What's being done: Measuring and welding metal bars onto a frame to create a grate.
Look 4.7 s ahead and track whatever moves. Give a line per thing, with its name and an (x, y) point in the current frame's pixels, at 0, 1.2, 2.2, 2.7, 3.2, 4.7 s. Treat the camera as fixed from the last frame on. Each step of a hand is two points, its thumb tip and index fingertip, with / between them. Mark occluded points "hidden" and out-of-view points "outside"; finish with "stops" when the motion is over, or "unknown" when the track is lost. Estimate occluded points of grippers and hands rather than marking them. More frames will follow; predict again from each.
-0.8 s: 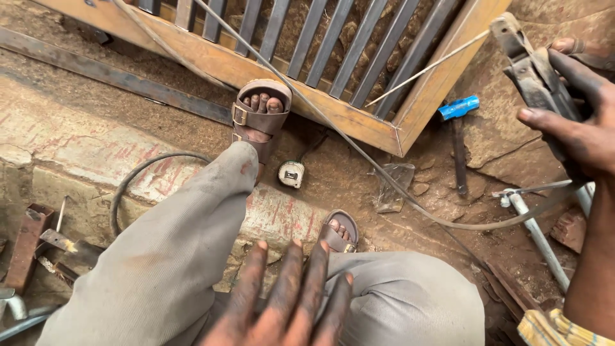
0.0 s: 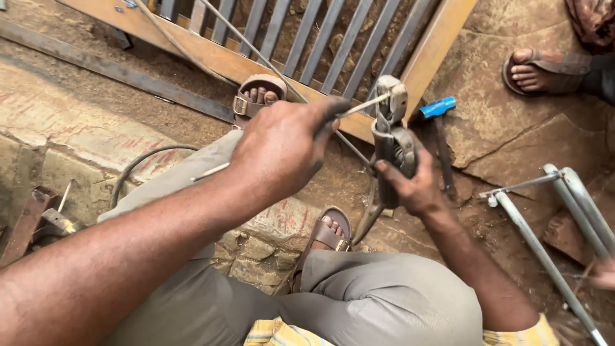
welding electrode holder: (392, 144) (508, 132) (502, 88) (505, 81) (508, 74) (503, 122)
thin pale welding electrode: (293, 135) (423, 69) (409, 76) (409, 75) (408, 70) (420, 86)
left hand: (339, 118)/(347, 108) (276, 186)/(333, 111) (316, 251)/(323, 201) (322, 254)/(328, 205) (323, 254)/(332, 203) (347, 145)/(346, 140)
right hand: (376, 165)/(381, 143) (499, 137)/(513, 109) (493, 96)/(509, 63) (492, 91)/(516, 50) (494, 81)/(515, 42) (484, 133)/(518, 93)

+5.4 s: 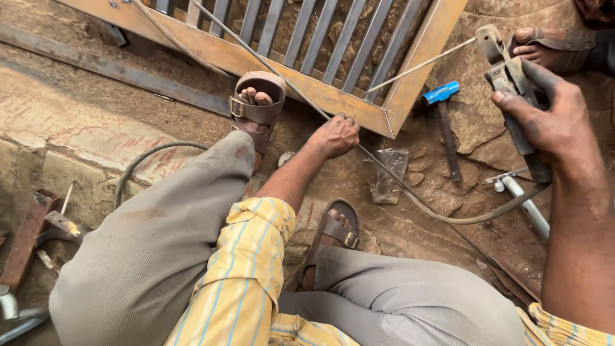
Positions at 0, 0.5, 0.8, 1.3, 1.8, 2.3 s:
welding electrode holder: (513, 96) (533, 115) (510, 120) (508, 76) (501, 144) (470, 207)
thin pale welding electrode: (421, 65) (451, 44) (429, 75) (410, 63) (439, 85) (422, 146)
long dark metal rod: (357, 144) (357, 149) (356, 146) (352, 143) (362, 150) (364, 157)
left hand: (350, 138)/(341, 137) (345, 135)/(339, 138) (345, 134)/(338, 139) (348, 135)/(339, 140) (354, 154)/(350, 152) (355, 153)/(353, 154)
right hand: (494, 103)/(527, 65) (527, 104)/(547, 76) (503, 123)/(529, 93) (489, 87)/(519, 39) (481, 151)/(508, 125) (442, 223)/(487, 191)

